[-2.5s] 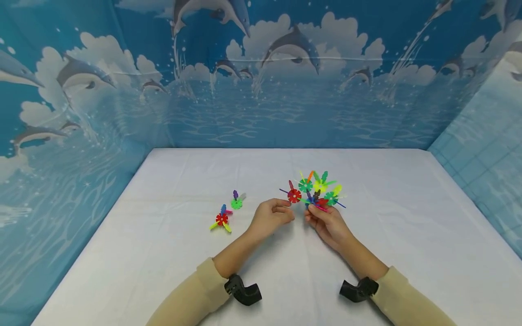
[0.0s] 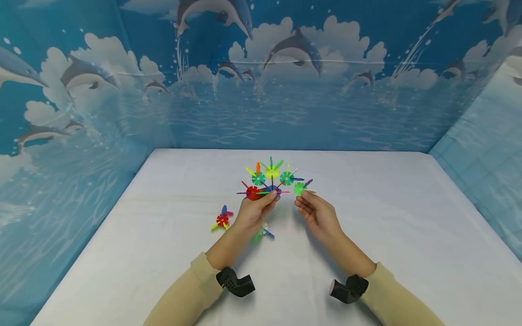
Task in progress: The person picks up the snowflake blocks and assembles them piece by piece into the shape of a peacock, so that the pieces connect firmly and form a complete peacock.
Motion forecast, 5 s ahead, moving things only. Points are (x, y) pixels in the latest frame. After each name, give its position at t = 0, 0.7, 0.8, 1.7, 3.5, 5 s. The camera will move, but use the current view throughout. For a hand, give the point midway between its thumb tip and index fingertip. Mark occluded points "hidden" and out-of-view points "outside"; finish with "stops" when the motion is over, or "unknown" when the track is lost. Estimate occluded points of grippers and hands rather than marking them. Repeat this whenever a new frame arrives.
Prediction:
multicolored snowflake block fan assembly: (270, 182) (274, 183) (275, 183) (280, 184) (310, 196) (308, 199)
green snowflake block cluster with purple and white tips: (301, 187) (302, 189) (302, 189) (304, 191) (324, 219) (315, 221)
red snowflake block cluster with yellow feet: (223, 220) (223, 220) (223, 220) (223, 220) (223, 220) (283, 208)
left hand: (284, 192) (288, 192) (289, 192) (291, 194) (280, 202) (299, 199)
right hand: (309, 194) (311, 196) (310, 197) (307, 201) (325, 201) (320, 204)

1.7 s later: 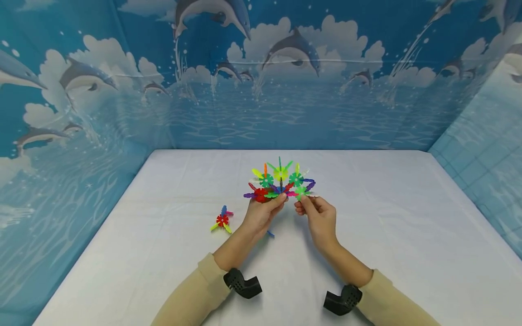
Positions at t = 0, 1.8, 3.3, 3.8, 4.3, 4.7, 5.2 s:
multicolored snowflake block fan assembly: (279, 184) (310, 195) (307, 198) (307, 199) (303, 202) (302, 201) (294, 199)
green snowflake block cluster with purple and white tips: (303, 190) (323, 218) (315, 220) (314, 221) (308, 224) (306, 223) (294, 219)
red snowflake block cluster with yellow feet: (223, 220) (223, 220) (282, 207) (284, 211) (283, 213) (282, 210) (279, 205)
left hand: (290, 193) (279, 202) (299, 199) (306, 202) (306, 203) (305, 200) (297, 194)
right hand: (307, 200) (325, 201) (319, 204) (319, 204) (315, 204) (315, 203) (310, 199)

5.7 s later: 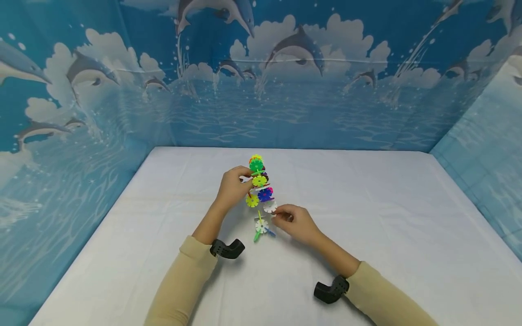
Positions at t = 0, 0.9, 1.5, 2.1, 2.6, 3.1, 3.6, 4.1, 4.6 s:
multicolored snowflake block fan assembly: (261, 182) (260, 199) (269, 205) (271, 207) (274, 208) (278, 196) (281, 194) stops
green snowflake block cluster with purple and white tips: (267, 197) (260, 217) (267, 225) (268, 227) (272, 228) (295, 208) (300, 201) (302, 198) (303, 196)
red snowflake block cluster with yellow feet: (250, 193) (248, 208) (254, 212) (257, 214) (261, 216) (274, 215) (278, 212) stops
white snowflake block cluster with green and blue feet: (261, 226) (287, 212) (290, 212) (292, 213) (294, 215) hidden hidden hidden hidden
left hand: (262, 178) (262, 196) (272, 202) (274, 203) (278, 205) (282, 199) (283, 194) (284, 215) (267, 190)
right hand: (280, 217) (290, 201) (291, 202) (291, 205) (293, 206) (310, 190) (320, 187) (307, 197) (311, 198)

